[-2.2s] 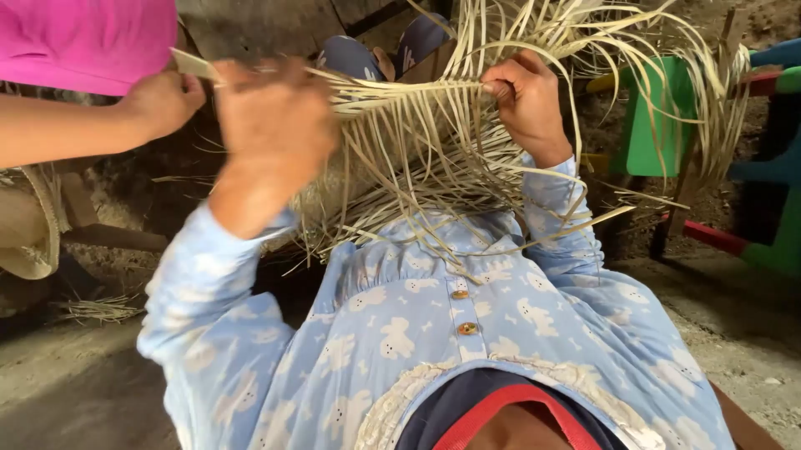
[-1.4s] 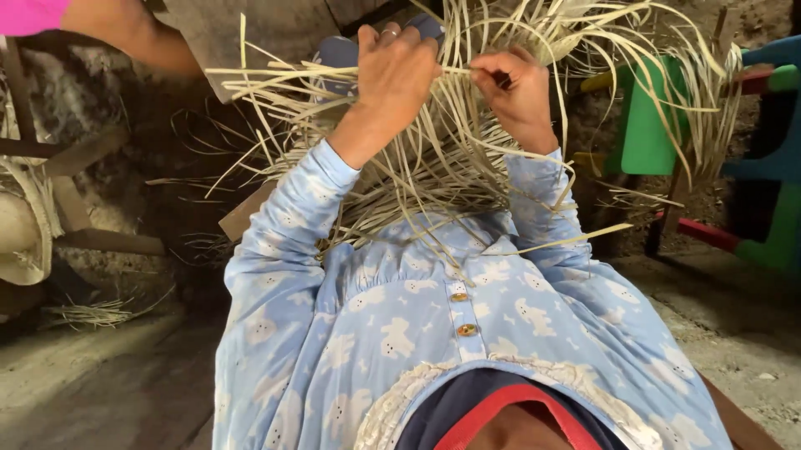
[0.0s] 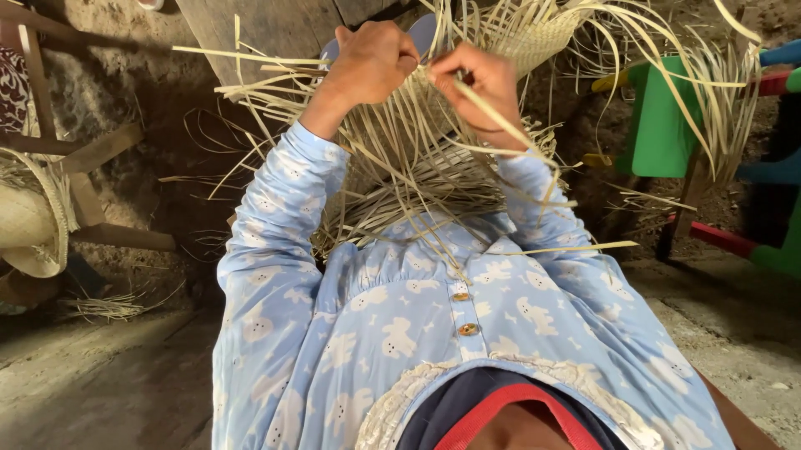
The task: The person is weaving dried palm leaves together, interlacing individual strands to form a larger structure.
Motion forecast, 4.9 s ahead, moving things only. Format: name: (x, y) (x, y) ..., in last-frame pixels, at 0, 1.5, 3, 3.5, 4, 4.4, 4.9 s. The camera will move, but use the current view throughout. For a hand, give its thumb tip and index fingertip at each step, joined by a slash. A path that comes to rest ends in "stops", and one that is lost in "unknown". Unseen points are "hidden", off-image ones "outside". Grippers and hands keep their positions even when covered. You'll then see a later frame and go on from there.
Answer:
partly woven palm leaf mat: (423, 104) (433, 104) (427, 107) (432, 110) (439, 102) stops
left hand: (418, 56)/(413, 79) (400, 69)/(402, 83) (433, 58)/(410, 74) (438, 67)/(423, 90) (413, 69)/(413, 83) (420, 74)/(418, 94) (422, 68)/(422, 91)
right hand: (425, 73)/(431, 74) (512, 10)/outside (448, 85)/(439, 88) (441, 91)/(438, 86) (504, 28)/(512, 32) (454, 55)/(451, 54) (451, 56)/(454, 54)

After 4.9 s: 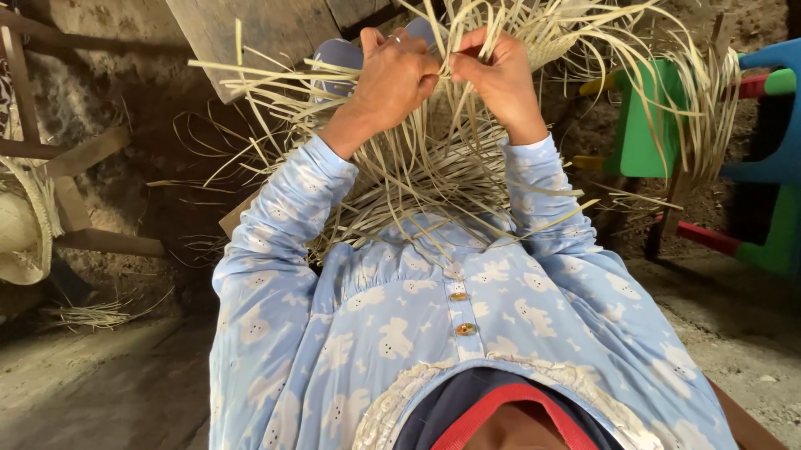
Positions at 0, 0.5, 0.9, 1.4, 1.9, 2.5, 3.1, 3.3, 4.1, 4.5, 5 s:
partly woven palm leaf mat: (438, 104) (438, 102) (437, 103) (429, 103) (431, 104) (455, 95) (437, 107) (438, 107) (448, 101) (443, 100) (437, 110)
left hand: (419, 70)/(419, 93) (428, 70)/(415, 86) (432, 65)/(425, 83) (432, 61)/(420, 77) (430, 66)/(415, 72) (435, 65)/(427, 82) (445, 66)/(421, 69) (448, 70)/(422, 77) (434, 75)/(423, 82) (434, 70)/(419, 76) (452, 72)/(431, 69)
right hand: (448, 58)/(452, 56) (444, 51)/(450, 51) (444, 60)/(449, 52) (440, 85)/(443, 83) (450, 93)/(456, 93) (515, 145)/(494, 151) (454, 87)/(458, 114) (451, 89)/(447, 99) (482, 57)/(473, 57) (463, 56)/(463, 60) (449, 98)/(444, 97)

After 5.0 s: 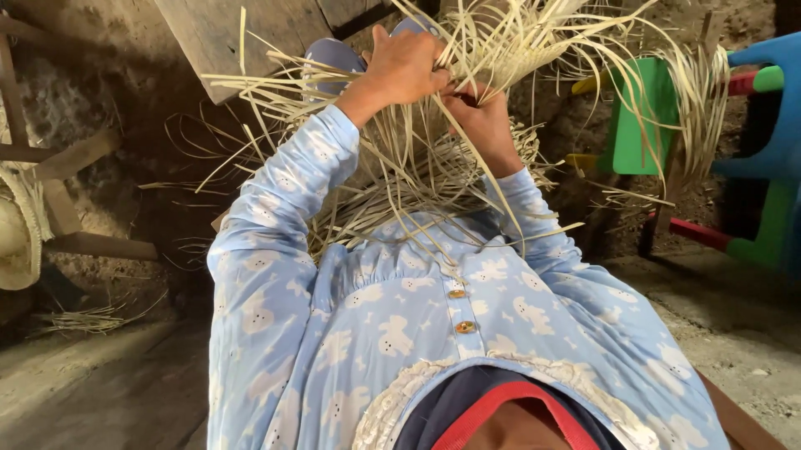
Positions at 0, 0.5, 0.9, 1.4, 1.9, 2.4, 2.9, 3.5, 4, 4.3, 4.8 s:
partly woven palm leaf mat: (431, 110) (433, 105) (431, 107) (438, 106) (434, 110) (435, 107) (437, 107) (456, 103) (444, 108) stops
left hand: (445, 72)/(424, 70) (449, 69)/(418, 66) (447, 68)/(421, 67) (437, 74)/(421, 73) (445, 69)/(419, 73) (457, 66)/(433, 60) (458, 67)/(431, 64) (460, 77)/(435, 75) (453, 65)/(433, 71) (452, 58)/(425, 61) (466, 76)/(448, 64)
right hand: (442, 98)/(437, 97) (461, 87)/(454, 91) (453, 95)/(452, 102) (462, 64)/(463, 71) (450, 93)/(449, 103) (453, 94)/(455, 86) (459, 90)/(458, 118) (500, 42)/(499, 48) (468, 56)/(476, 51) (463, 95)/(463, 93) (470, 99)/(474, 95)

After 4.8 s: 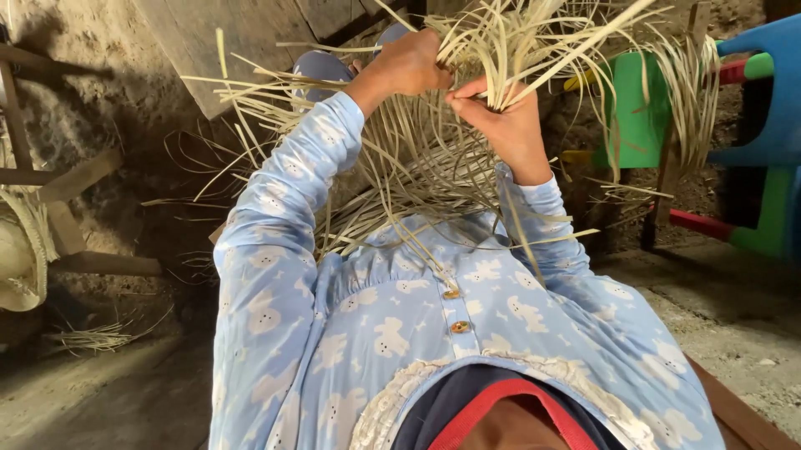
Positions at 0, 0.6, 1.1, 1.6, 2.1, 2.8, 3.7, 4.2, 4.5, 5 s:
partly woven palm leaf mat: (431, 105) (434, 104) (426, 104) (437, 100) (435, 99) (430, 94) (436, 92) (419, 105) (416, 105) (411, 109)
left hand: (452, 78)/(433, 67) (448, 71)/(422, 65) (441, 64)/(420, 66) (438, 71)/(417, 69) (441, 71)/(421, 63) (437, 64)/(410, 64) (472, 33)/(469, 6) unknown
right hand: (453, 100)/(456, 96) (482, 77)/(483, 74) (453, 88)/(444, 98) (459, 54)/(489, 72) (455, 49)/(458, 57) (609, 98)/(530, 93) (580, 118)/(546, 129) (432, 116)/(442, 85) (428, 121)/(441, 87) (437, 138)/(430, 97)

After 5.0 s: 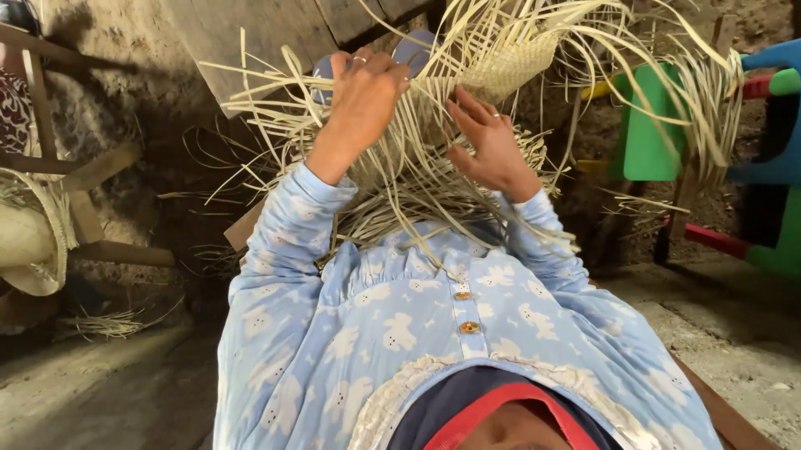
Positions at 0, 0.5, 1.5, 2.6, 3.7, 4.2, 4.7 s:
left hand: (392, 90)/(397, 90) (395, 82)/(393, 80) (472, 76)/(456, 68) (466, 59)/(459, 41) (481, 74)/(490, 65) (458, 103)/(450, 97) unknown
right hand: (450, 143)/(445, 101) (429, 98)/(412, 61) (477, 68)/(466, 69) (495, 61)/(486, 63) (469, 88)/(472, 87) (474, 81)/(478, 88) (472, 83)/(470, 86)

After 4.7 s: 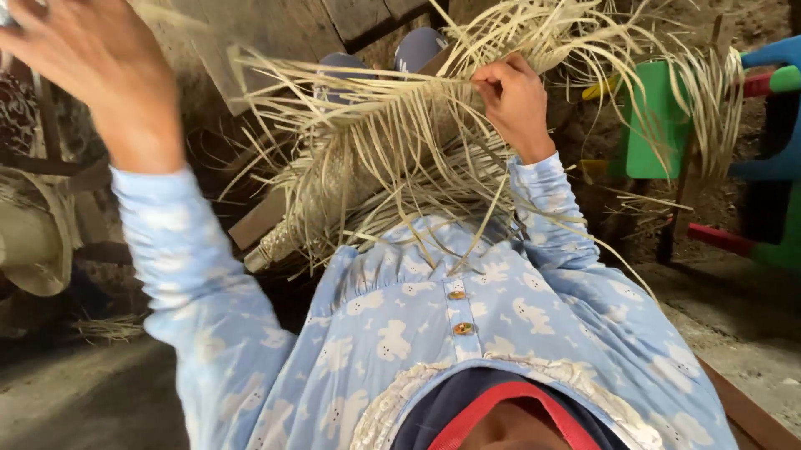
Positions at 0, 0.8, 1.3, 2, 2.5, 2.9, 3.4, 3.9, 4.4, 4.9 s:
partly woven palm leaf mat: (419, 119) (442, 103) (434, 110) (417, 114) (413, 115) (428, 107) (423, 115) (427, 117) (437, 104) (429, 111)
right hand: (477, 81)/(475, 84) (487, 60)/(482, 56) (431, 65)/(430, 61) (424, 88)/(426, 91) (418, 103)/(417, 92) (507, 63)/(504, 67) (424, 90)/(421, 91) (435, 97)/(433, 92) (471, 47)/(469, 55) (440, 79)/(438, 78)

